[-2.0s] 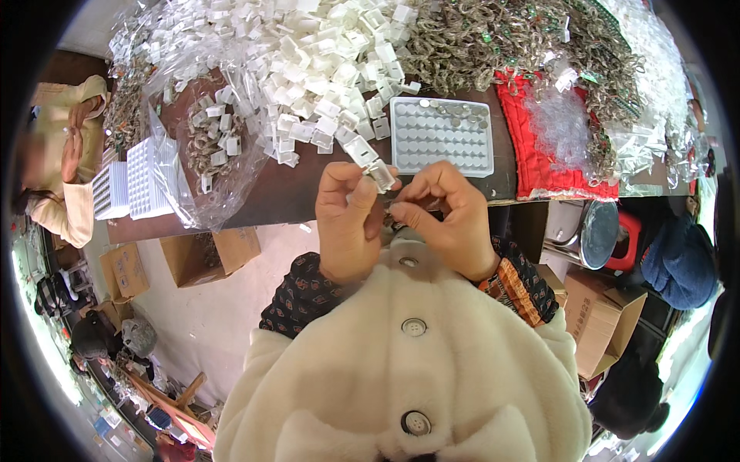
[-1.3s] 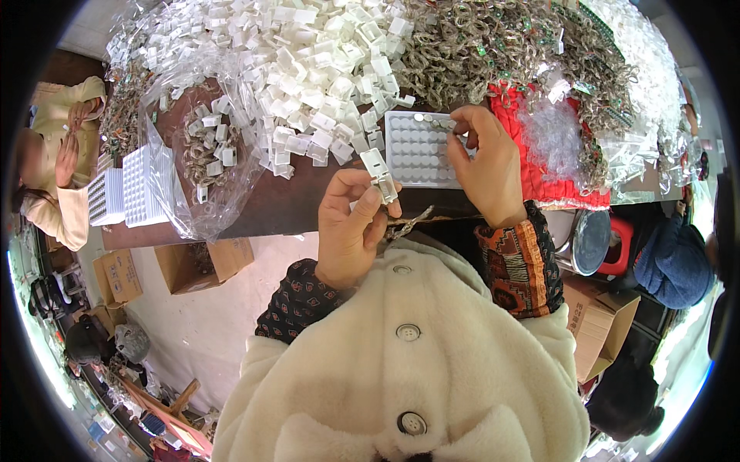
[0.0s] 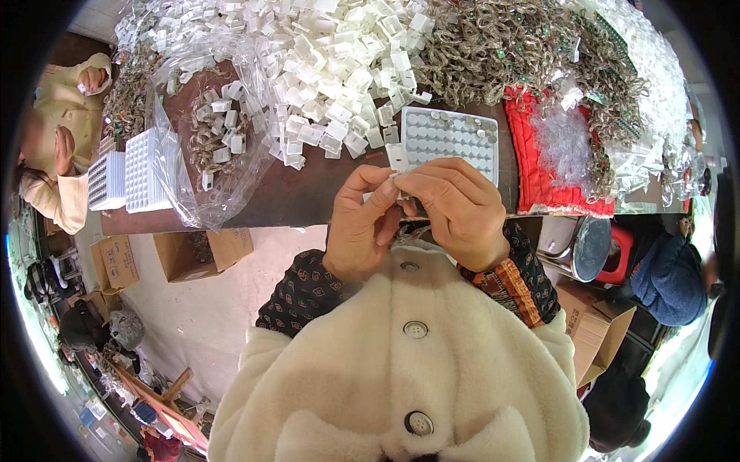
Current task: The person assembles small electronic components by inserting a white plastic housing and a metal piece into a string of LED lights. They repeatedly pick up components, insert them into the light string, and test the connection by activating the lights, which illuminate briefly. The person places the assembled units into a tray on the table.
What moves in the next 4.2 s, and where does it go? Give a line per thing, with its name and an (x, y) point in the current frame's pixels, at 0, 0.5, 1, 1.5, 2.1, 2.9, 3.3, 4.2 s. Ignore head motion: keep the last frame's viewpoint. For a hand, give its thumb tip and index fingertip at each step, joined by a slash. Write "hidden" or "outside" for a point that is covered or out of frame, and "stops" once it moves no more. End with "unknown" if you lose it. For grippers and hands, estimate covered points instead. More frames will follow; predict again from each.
white hinged plastic battery housing: (397, 165) (397, 168) (401, 175) (396, 176) (399, 177) (411, 197) (397, 196) (425, 206)
coiled LED wire string: (407, 229) (416, 225) (419, 233) (410, 238) (406, 239) (409, 251) (413, 251) (436, 259)
left hand: (386, 182)/(392, 175) (382, 179)/(388, 172) (386, 188)/(391, 180) (379, 190)/(387, 187) (385, 190)/(389, 184) (389, 203)/(399, 201) (378, 189)/(392, 187) (406, 201)/(415, 210)
right hand: (424, 188)/(413, 174) (454, 135)/(457, 121) (433, 184)/(425, 170) (415, 205)/(412, 190) (417, 209)/(414, 188) (417, 184)/(413, 171) (412, 211)/(406, 200) (435, 221)/(437, 208)

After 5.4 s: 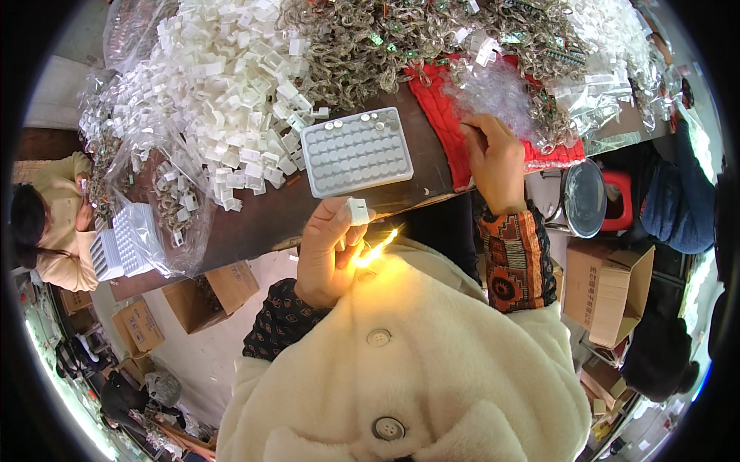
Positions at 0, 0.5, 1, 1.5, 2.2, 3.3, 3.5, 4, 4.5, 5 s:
white hinged plastic battery housing: (358, 211) (358, 211) (364, 213) (353, 219) (291, 221) hidden hidden hidden hidden hidden
coiled LED wire string: (375, 253) (375, 250) (376, 250) (355, 248) (315, 248) hidden hidden hidden hidden hidden
white hinged plastic battery housing: hidden hidden hidden hidden hidden (287, 187) (290, 186) (309, 190) (323, 194) (327, 198)
coiled LED wire string: hidden hidden hidden hidden hidden (379, 19) (416, 17) (479, 123) (451, 119) (414, 185)
left hand: (339, 206)/(356, 200) (342, 206)/(352, 204) (346, 218)/(351, 206) (339, 223)/(338, 212) (284, 216)/(288, 206) (293, 202)/(292, 183) (295, 201)/(295, 180) (312, 204)/(316, 185) (326, 210)/(326, 187) (329, 214)/(334, 191)
right hand: (469, 127)/(471, 122) (479, 140)/(481, 133) (400, 212)/(380, 188) (372, 213)/(368, 203) (300, 131)/(292, 128) (368, 16)/(375, 10) (408, 2)/(407, 4) (479, 113)/(476, 112) (456, 122)/(461, 112) (413, 170)/(407, 155)

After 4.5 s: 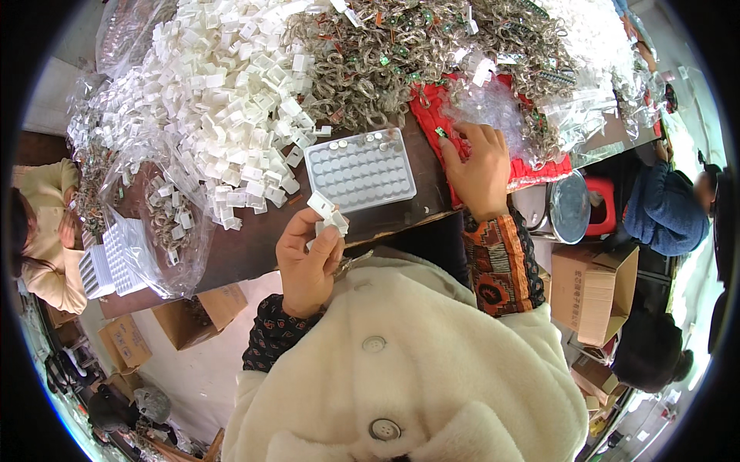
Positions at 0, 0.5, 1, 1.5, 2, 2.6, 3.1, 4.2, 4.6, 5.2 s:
white hinged plastic battery housing: (328, 214) (335, 219) (325, 230) (319, 222) (309, 222) (309, 217) (312, 212) (304, 207) (307, 207) (320, 210)
coiled LED wire string: (449, 139) (421, 206) (369, 243) (344, 259) (341, 268) (331, 267) (340, 252) (332, 251) (333, 261) (340, 256)
left hand: (331, 230)/(330, 207) (337, 235)/(340, 211) (341, 245)/(333, 222) (333, 246)/(317, 232) (315, 245)/(307, 235) (315, 242)/(307, 226) (310, 232)/(307, 217) (303, 227)/(301, 211) (305, 228)/(306, 217) (312, 228)/(315, 217)
right hand: (453, 141)/(458, 132) (419, 191)/(414, 177) (360, 244)/(347, 229) (353, 247)/(337, 223) (338, 246)/(338, 223) (340, 250)/(324, 229) (391, 152)/(391, 143) (348, 162)/(333, 155) (336, 228)/(318, 215) (392, 155)/(386, 145)

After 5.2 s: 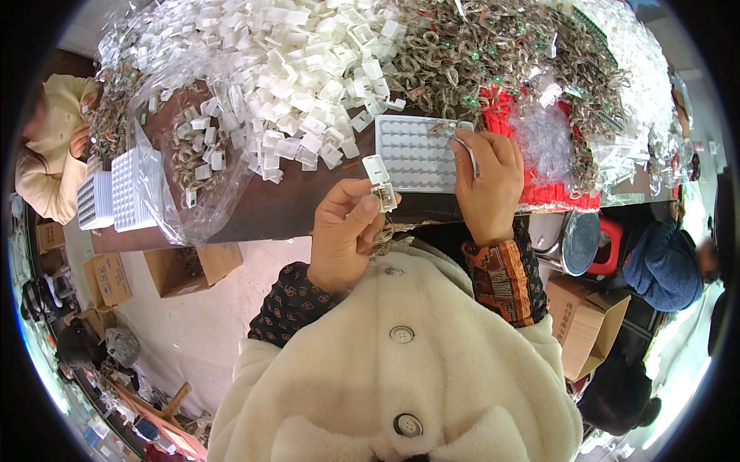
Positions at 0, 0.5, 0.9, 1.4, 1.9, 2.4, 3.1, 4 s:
white hinged plastic battery housing: (380, 182) (383, 185) (380, 186) (395, 205) (379, 207) (389, 211) (398, 208) (419, 214)
coiled LED wire string: (391, 234) (393, 240) (391, 248) (391, 262) (386, 253) (400, 252) (401, 251) (413, 254)
left hand: (368, 199)/(372, 188) (373, 202)/(372, 189) (368, 204)/(372, 193) (374, 218)/(374, 210) (366, 206)/(373, 201) (375, 209)/(379, 210) (385, 209)/(384, 206) (400, 213)/(403, 202)
right hand: (461, 147)/(459, 136) (412, 190)/(408, 185) (401, 213)/(395, 197) (401, 193)/(395, 179) (395, 221)/(389, 213) (454, 218)/(452, 192) (520, 161)/(518, 148) (446, 220)/(438, 189)

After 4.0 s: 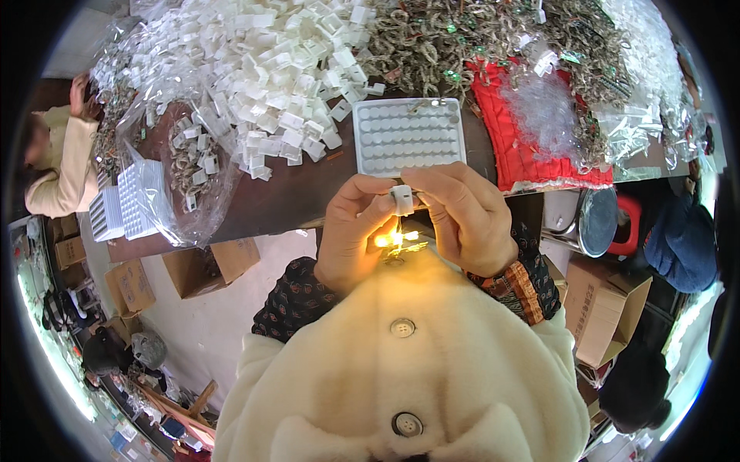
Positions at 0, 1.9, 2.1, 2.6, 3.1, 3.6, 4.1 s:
white hinged plastic battery housing: (401, 200) (344, 221) (314, 209) (178, 163) hidden hidden hidden
coiled LED wire string: (399, 241) hidden (346, 234) (178, 175) hidden hidden hidden
white hinged plastic battery housing: hidden hidden hidden hidden hidden (340, 198) (352, 182)
coiled LED wire string: hidden (384, 186) (364, 187) (374, 182) (373, 184) (377, 193) (382, 179)
left hand: (382, 200)/(386, 189) (372, 199)/(360, 180) (337, 187)/(354, 184) (196, 147)/(182, 136) (279, 164)/(278, 154) (347, 202)/(329, 159) (358, 199)/(353, 172)
right hand: (432, 204)/(414, 171) (385, 177)/(379, 171) (373, 189)/(361, 170) (378, 190)/(371, 171) (386, 192)/(376, 179) (387, 195)/(376, 182) (387, 182)/(381, 170)

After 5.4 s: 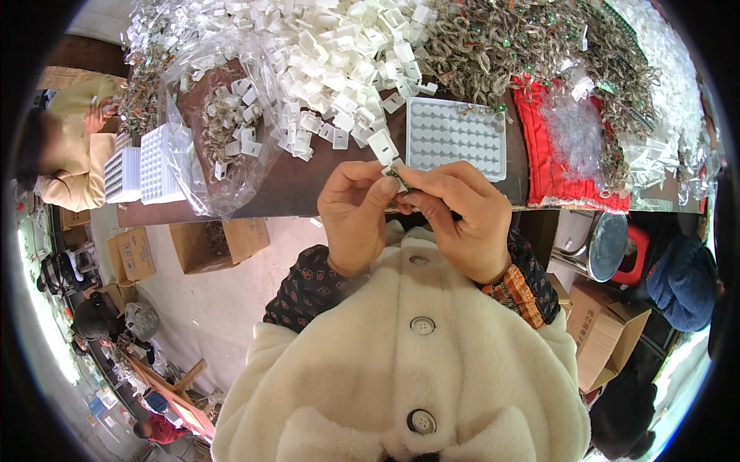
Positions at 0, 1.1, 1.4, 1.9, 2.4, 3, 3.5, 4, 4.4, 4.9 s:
white hinged plastic battery housing: (387, 156) (389, 156) (394, 156) (395, 155) (394, 152) (402, 148) (388, 161) (393, 166) (385, 158) (405, 165)
coiled LED wire string: (407, 194) hidden hidden hidden hidden (439, 190) (446, 205) (452, 195) (436, 206) (428, 219)
left hand: (386, 186)/(380, 169) (385, 175)/(390, 143) (385, 172)/(389, 136) (390, 176)/(391, 139) (395, 178)/(394, 140) (404, 180)/(399, 150) (396, 191)/(382, 173) (396, 191)/(379, 174) (384, 184)/(372, 173) (390, 183)/(388, 167)
right hand: (420, 197)/(406, 173) (414, 200)/(406, 171) (415, 198)/(408, 170) (418, 197)/(409, 171) (424, 195)/(409, 169) (428, 183)/(417, 164) (421, 198)/(412, 170) (423, 192)/(423, 173) (407, 203)/(406, 178) (505, 136)/(508, 126)

